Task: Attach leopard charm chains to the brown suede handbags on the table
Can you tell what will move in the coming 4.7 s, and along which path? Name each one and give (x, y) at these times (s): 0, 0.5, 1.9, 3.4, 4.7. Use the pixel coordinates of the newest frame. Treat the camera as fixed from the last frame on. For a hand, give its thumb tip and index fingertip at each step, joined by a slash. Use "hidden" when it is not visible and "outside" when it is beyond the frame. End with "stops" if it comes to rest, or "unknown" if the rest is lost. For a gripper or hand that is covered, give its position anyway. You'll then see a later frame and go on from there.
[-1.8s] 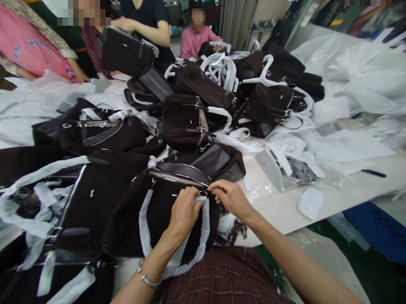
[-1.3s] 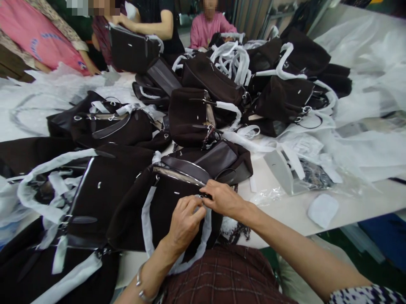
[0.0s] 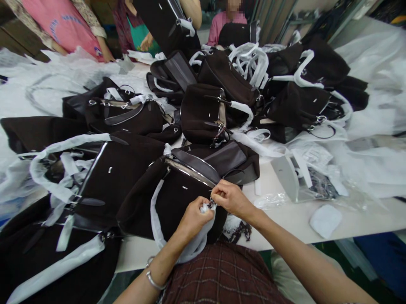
left hand: (211, 212)/(211, 207) (210, 210)/(210, 204) (209, 209)/(208, 205) (210, 215)/(209, 218) (205, 231)/(205, 230)
right hand: (215, 195)/(213, 199) (215, 211)/(214, 215) (214, 208)/(214, 213) (215, 221)/(217, 225) (215, 232)/(215, 239)

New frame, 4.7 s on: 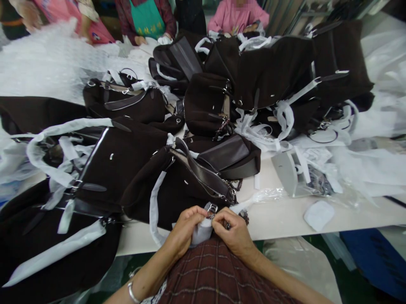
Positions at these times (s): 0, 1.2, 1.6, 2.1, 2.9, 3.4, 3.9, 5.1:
left hand: (207, 219)/(207, 218) (206, 226)/(214, 220) (204, 227)/(198, 222) (208, 233)/(203, 222) (209, 230)/(202, 220) (212, 233)/(204, 221) (205, 227)/(205, 218) (204, 220)/(203, 224)
right hand: (216, 221)/(216, 227) (215, 222)/(213, 226) (208, 223)/(208, 227) (212, 228)/(212, 222) (212, 223)/(207, 228) (210, 226)/(206, 226) (212, 221)/(215, 222) (211, 226)/(212, 231)

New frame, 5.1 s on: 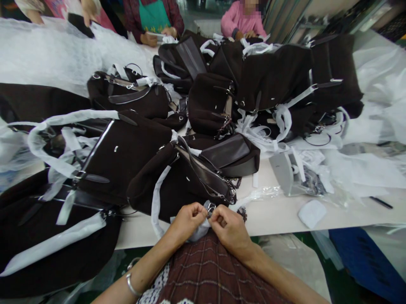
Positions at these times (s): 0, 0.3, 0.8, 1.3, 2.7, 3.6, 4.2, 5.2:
left hand: (207, 213)/(205, 217) (203, 218)/(203, 222) (205, 213)/(207, 217) (203, 190)/(205, 196) (215, 207)/(218, 208) (215, 197)/(214, 202) (212, 198)/(214, 201) (209, 199)/(211, 206)
right hand: (213, 218)/(215, 223) (212, 220)/(214, 223) (212, 216)/(214, 215) (218, 201)/(220, 202) (225, 209)/(225, 215) (221, 196)/(219, 196) (220, 197)/(219, 198) (218, 201)/(219, 203)

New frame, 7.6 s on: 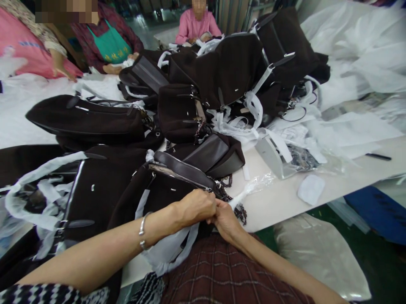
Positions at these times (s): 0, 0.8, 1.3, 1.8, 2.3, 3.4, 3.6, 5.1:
left hand: (210, 206)/(207, 207) (193, 192)/(198, 197) (199, 192)/(200, 194) (199, 195)/(200, 199) (200, 200)/(202, 202) (199, 190)/(199, 193) (200, 189)/(200, 194) (212, 195)/(214, 197)
right hand: (205, 203)/(206, 207) (201, 200)/(203, 199) (202, 198)/(202, 199) (204, 203)/(204, 200) (203, 205)/(200, 203) (204, 199)/(202, 199) (204, 199)/(202, 199) (222, 204)/(218, 208)

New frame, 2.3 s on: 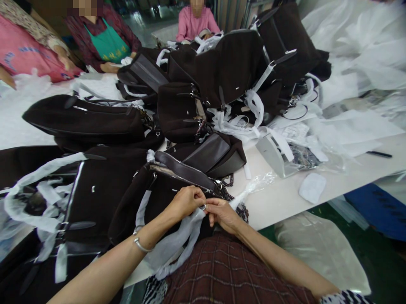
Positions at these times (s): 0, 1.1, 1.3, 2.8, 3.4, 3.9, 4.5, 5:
brown suede handbag with white-wrapped handles: (167, 201) (168, 200) (168, 200) (164, 203) (159, 204) stops
left hand: (202, 201)/(204, 203) (201, 191)/(201, 194) (201, 190)/(202, 195) (214, 195)/(217, 198) (212, 191)/(212, 198) (209, 188)/(212, 193) stops
right hand: (205, 206)/(202, 203) (206, 200)/(204, 200) (207, 200)/(204, 200) (224, 205)/(220, 208) (217, 193)/(216, 193) (215, 187)/(216, 185) (213, 189)/(213, 189) (211, 189)/(212, 190)

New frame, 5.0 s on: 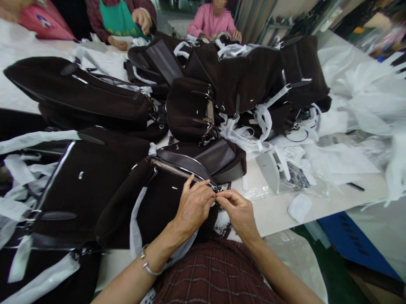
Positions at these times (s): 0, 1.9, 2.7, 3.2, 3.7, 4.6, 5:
brown suede handbag with white-wrapped handles: (161, 203) hidden (193, 48) outside outside outside outside
brown suede handbag with charm chain: (190, 110) (190, 110) (190, 110) (188, 101) (185, 102) (152, 61) (177, 145)
right hand: (218, 197)/(217, 197) (259, 103)/(247, 101) (222, 41)/(223, 34) outside unknown

